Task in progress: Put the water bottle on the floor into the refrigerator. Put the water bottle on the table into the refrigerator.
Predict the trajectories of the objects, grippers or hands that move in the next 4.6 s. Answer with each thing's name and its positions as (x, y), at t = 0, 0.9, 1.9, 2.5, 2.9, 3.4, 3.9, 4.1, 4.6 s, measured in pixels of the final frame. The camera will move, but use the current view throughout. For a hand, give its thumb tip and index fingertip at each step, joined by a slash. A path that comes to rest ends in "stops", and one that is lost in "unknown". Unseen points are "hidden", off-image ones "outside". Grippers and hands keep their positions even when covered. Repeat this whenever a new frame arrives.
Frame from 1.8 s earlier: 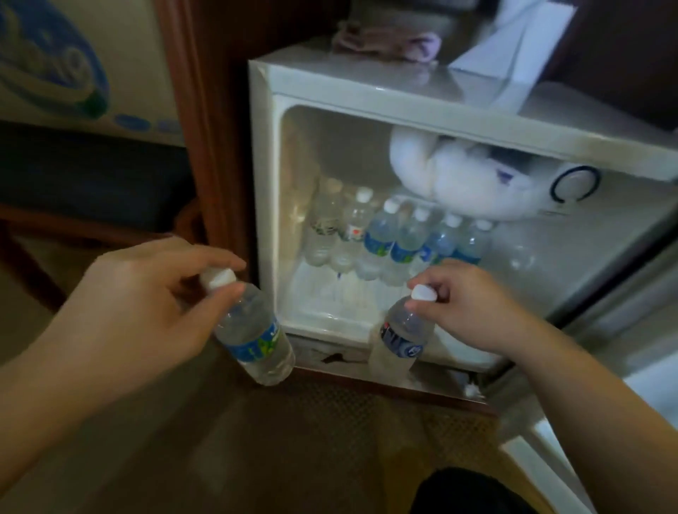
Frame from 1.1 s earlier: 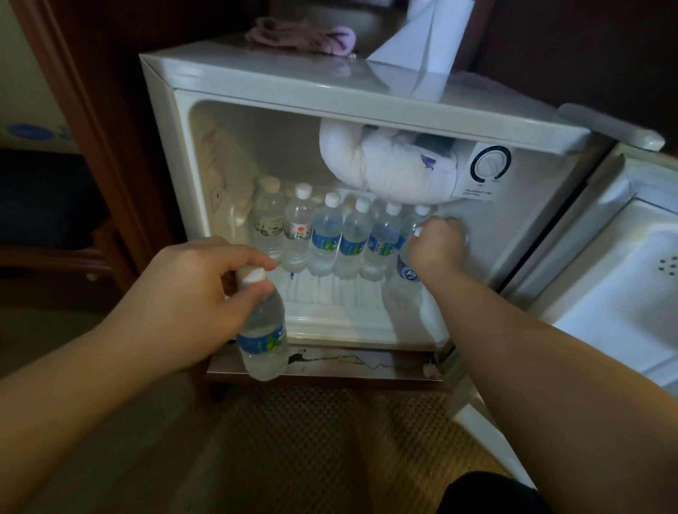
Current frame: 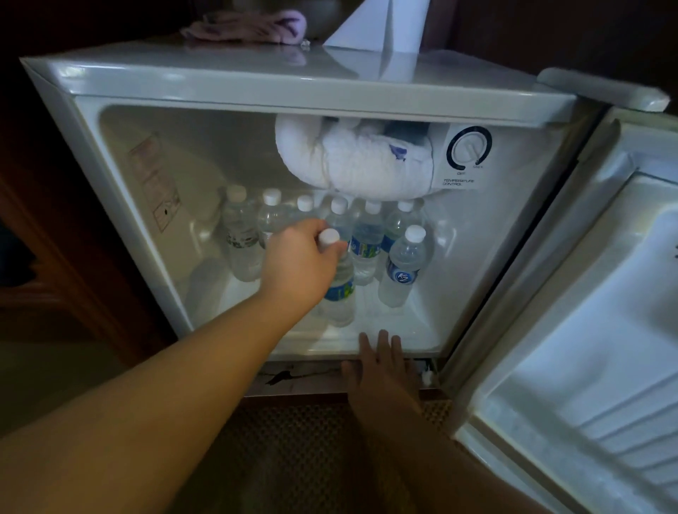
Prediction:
water bottle with blue-green label: (337, 282) (372, 269) (369, 239) stops
left hand: (342, 240)/(331, 236) (388, 233)/(369, 209) (318, 300)/(308, 265) unknown
right hand: (348, 360)/(365, 332) (330, 380)/(363, 331) (337, 363)/(366, 326) unknown

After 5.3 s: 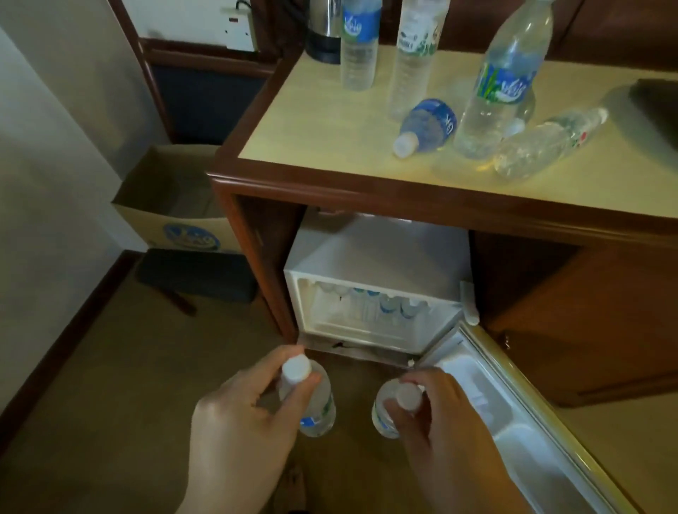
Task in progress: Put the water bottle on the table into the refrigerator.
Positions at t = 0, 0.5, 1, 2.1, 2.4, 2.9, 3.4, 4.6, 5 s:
water bottle with blue-green Vaig label: (309, 399) (332, 366) (331, 341) (335, 329) (341, 319) (352, 306) (355, 304) hidden hidden
water bottle with blue-green Vaig label: (393, 409) (369, 364) (364, 322) (366, 306) stops
left hand: (317, 389)/(306, 354) (334, 357)/(331, 355) (335, 333)/(331, 324) (340, 319)/(337, 312) (346, 309)/(345, 302) (357, 298)/(355, 289) (362, 294)/(358, 280) (352, 46)/outside outside
right hand: (382, 407)/(396, 395) (367, 352)/(375, 351) (367, 316)/(372, 314) (372, 296)/(378, 287) (372, 301)/(378, 286) (379, 318)/(379, 308) (384, 294)/(400, 274) (484, 103)/(525, 24) outside

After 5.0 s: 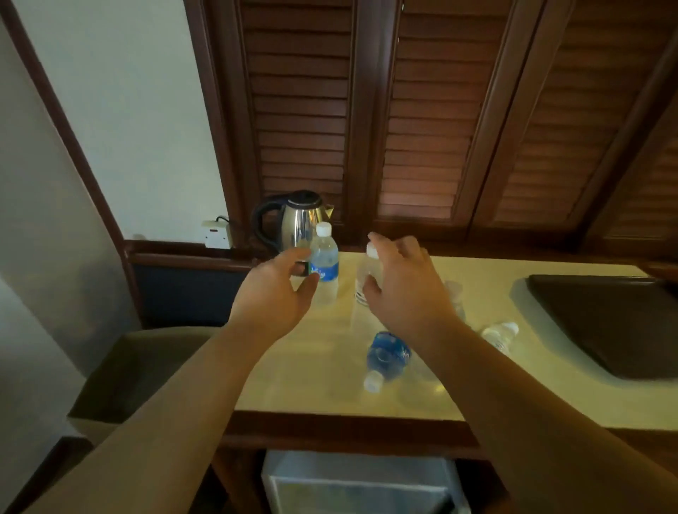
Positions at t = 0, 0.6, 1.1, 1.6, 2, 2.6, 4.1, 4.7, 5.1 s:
water bottle with light blue label: (323, 264) (317, 276) (261, 487) outside outside outside (308, 503) (309, 487) (309, 489)
water bottle with white label: (367, 286) (359, 293) outside outside outside (313, 496) (321, 475) stops
left hand: (316, 275)/(309, 246) (328, 247)/(320, 237) (267, 456)/(250, 402) outside outside outside (299, 490)/(305, 487) (304, 465)/(307, 460) (302, 486)/(312, 463)
right hand: (369, 274)/(376, 230) (362, 268)/(367, 250) (441, 497)/(444, 452) outside outside (313, 494)/(314, 480) outside/(350, 511) outside/(358, 499) (372, 496)/(382, 474)

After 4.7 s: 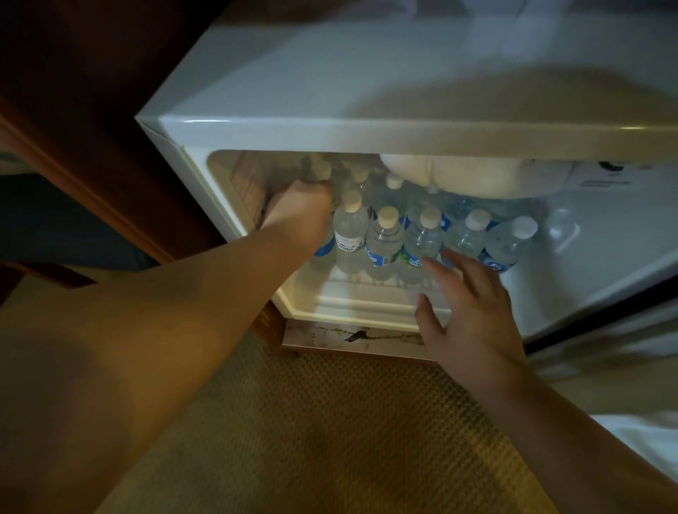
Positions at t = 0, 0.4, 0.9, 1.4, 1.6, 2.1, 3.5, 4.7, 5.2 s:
left hand: (313, 207)/(321, 203) (307, 236)/(329, 201) (252, 460)/(209, 235) unknown
right hand: (423, 296)/(428, 257) (530, 155)/(587, 73) (562, 178)/(632, 3) unknown

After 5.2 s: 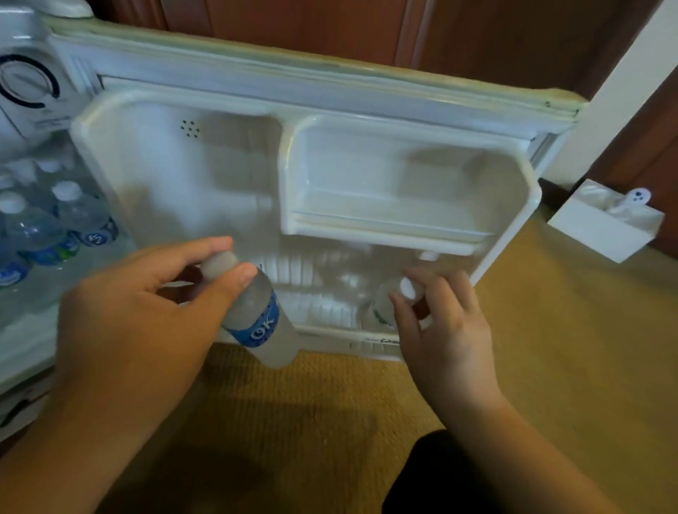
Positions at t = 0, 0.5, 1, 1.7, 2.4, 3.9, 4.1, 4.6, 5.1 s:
water bottle with blue OK label: (254, 315) (248, 297) (246, 257) (288, 281) (319, 272) (331, 280) stops
water bottle with green-blue Vaig label: (390, 304) (390, 299) (387, 291) (395, 292) (393, 285) (385, 291) stops
left hand: (240, 261)/(225, 227) (243, 246)/(222, 211) (250, 205)/(226, 179) (313, 265)/(281, 236) (345, 272)/(316, 249) unknown
right hand: (400, 296)/(411, 274) (394, 287)/(415, 303) (401, 275)/(413, 295) (390, 301)/(421, 279) (381, 293)/(412, 277) unknown

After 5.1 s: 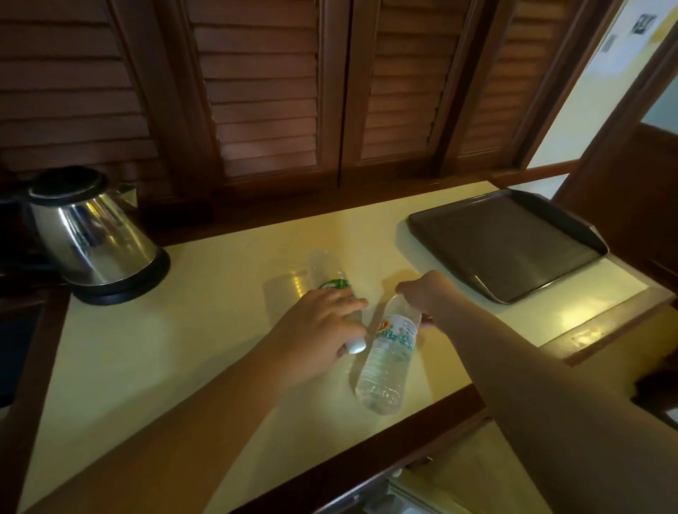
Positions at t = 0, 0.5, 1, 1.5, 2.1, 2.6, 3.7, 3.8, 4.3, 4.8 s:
clear water bottle with green and blue label: (334, 288) (387, 392) outside outside outside outside outside outside outside outside
clear water bottle with red logo: (391, 352) (534, 488) outside outside outside outside outside stops
left hand: (343, 344)/(363, 338) (424, 435)/(422, 394) outside outside outside outside outside outside outside outside
right hand: (400, 290)/(408, 302) (640, 454)/(636, 426) outside outside outside outside outside outside outside/(483, 509) outside/(483, 509)

